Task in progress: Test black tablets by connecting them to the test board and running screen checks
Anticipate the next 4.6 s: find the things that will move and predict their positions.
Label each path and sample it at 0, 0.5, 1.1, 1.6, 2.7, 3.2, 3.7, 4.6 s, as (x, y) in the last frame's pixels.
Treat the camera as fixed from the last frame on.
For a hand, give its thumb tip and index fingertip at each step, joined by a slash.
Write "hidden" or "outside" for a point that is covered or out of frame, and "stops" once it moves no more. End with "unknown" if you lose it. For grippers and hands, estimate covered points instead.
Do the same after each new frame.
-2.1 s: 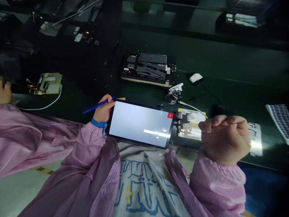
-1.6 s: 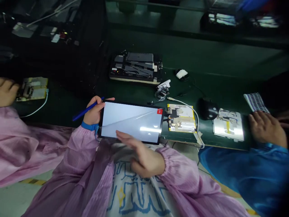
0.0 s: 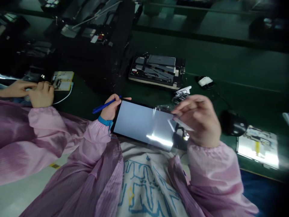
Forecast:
black tablet: (144, 125) (145, 123) (146, 123) (145, 123) (146, 123) (145, 122) (145, 121) (143, 119)
blue pen: (107, 105) (106, 104) (106, 102) (107, 102) (107, 103) (107, 103) (107, 101) (109, 96)
white USB cable: (206, 113) (206, 113) (206, 113) (206, 113) (206, 113) (206, 113) (203, 110) (207, 127)
left hand: (122, 100)/(117, 102) (121, 97)/(117, 100) (121, 97)/(117, 99) (121, 96)/(118, 98) (121, 98)/(118, 98) (121, 97)/(118, 98) (122, 95)/(118, 97) (129, 94)/(118, 95)
right hand: (192, 115)/(188, 101) (142, 133)/(138, 128) (171, 139)/(182, 117) (167, 144)/(176, 118) (153, 144)/(151, 138) (152, 145)/(144, 135) (189, 115)/(188, 107) (191, 127)/(192, 129)

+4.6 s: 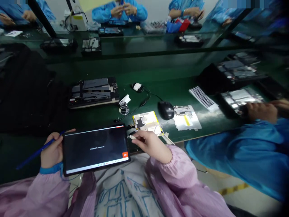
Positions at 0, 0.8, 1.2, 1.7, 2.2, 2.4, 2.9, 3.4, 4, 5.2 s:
blue pen: (41, 150) (46, 147) (47, 148) (47, 148) (49, 151) (48, 151) (49, 150) (47, 152) (45, 153) (42, 152)
white USB cable: (151, 127) (152, 125) (152, 125) (153, 125) (151, 129) (151, 129) (152, 129) (151, 131) (151, 129) (150, 114)
left hand: (67, 135)/(57, 140) (72, 133)/(59, 137) (72, 134)/(60, 137) (71, 134)/(60, 138) (70, 136)/(60, 139) (69, 137)/(60, 140) stops
right hand: (133, 138)/(134, 140) (133, 141)/(133, 142) (133, 142)/(133, 143) (132, 142)/(131, 141) (131, 143)/(130, 143) (130, 145)/(130, 146) (130, 145)/(128, 144) (130, 148)/(129, 147) (131, 149)/(129, 146) (137, 139)/(136, 137)

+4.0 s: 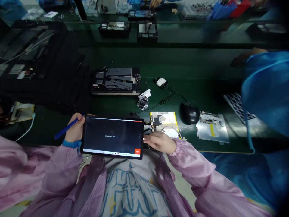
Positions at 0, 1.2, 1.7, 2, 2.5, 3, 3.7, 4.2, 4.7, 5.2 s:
white USB cable: (167, 128) (168, 113) stops
right hand: (145, 142)/(143, 139) (154, 135)/(153, 132) (156, 139)/(156, 137) (148, 138)/(146, 135) (146, 137)/(146, 137) (144, 137)/(148, 137) (144, 138)/(148, 140) (144, 141)/(146, 140) (145, 141)/(143, 139) (153, 137)/(151, 139)

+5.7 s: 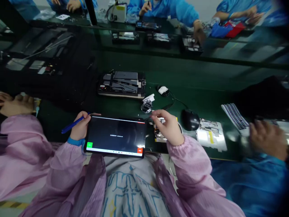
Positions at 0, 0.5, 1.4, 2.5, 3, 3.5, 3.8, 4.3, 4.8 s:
right hand: (153, 117)/(152, 115) (91, 175)/(84, 159) (130, 160)/(123, 151) (151, 142)/(156, 129) (149, 126)/(152, 113) (160, 130)/(160, 118) (144, 147)/(150, 134) (140, 150)/(145, 134) (139, 152)/(140, 136)

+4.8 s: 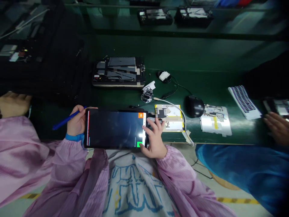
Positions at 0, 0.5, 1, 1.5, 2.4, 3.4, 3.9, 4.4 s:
blue pen: (69, 118) (67, 119) (66, 118) (67, 119) (66, 120) (67, 121) (65, 133) (71, 138)
left hand: (87, 111)/(81, 112) (86, 109)/(80, 111) (85, 110)/(79, 111) (84, 110)/(78, 112) (84, 110)/(78, 112) (83, 113)/(78, 115) (82, 120)/(74, 123) unknown
right hand: (140, 144)/(141, 128) (161, 115)/(169, 101) (163, 117)/(157, 112) (158, 121)/(154, 116) (159, 119)/(159, 117) (159, 121)/(157, 122) (141, 129)/(144, 124) (151, 131)/(140, 128)

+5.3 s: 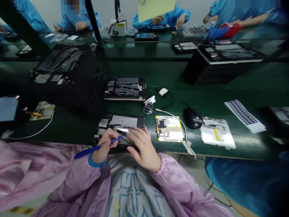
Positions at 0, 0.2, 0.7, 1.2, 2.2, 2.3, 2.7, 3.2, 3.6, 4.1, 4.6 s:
black tablet: (120, 131) (120, 131) (120, 131) (120, 131) (123, 132) (120, 132) (125, 126) (124, 58) (109, 67) stops
blue pen: (98, 147) (112, 144) (121, 140) (123, 139) (88, 131) (82, 130) (80, 129) (87, 122) (90, 121) stops
black tablet: (125, 88) (125, 88) (125, 88) (125, 88) (125, 88) (125, 88) (125, 88) (125, 88) (125, 88) (119, 91) (119, 85)
left hand: (109, 139)/(115, 138) (130, 141)/(128, 143) (137, 139)/(134, 139) (136, 142)/(135, 143) (106, 124)/(103, 129) (98, 122)/(95, 128) (85, 123)/(87, 127) (94, 118)/(96, 124) (99, 116)/(100, 123) (101, 119)/(100, 124) (100, 115)/(101, 118)
right hand: (129, 144)/(126, 135) (133, 143)/(131, 141) (149, 110)/(148, 113) (145, 115)/(147, 116) (141, 136)/(144, 127) (140, 138)/(145, 127) (152, 129)/(156, 117) (138, 60)/(146, 52) (132, 74)/(136, 75) (131, 84)/(136, 88) (134, 79)/(142, 77)

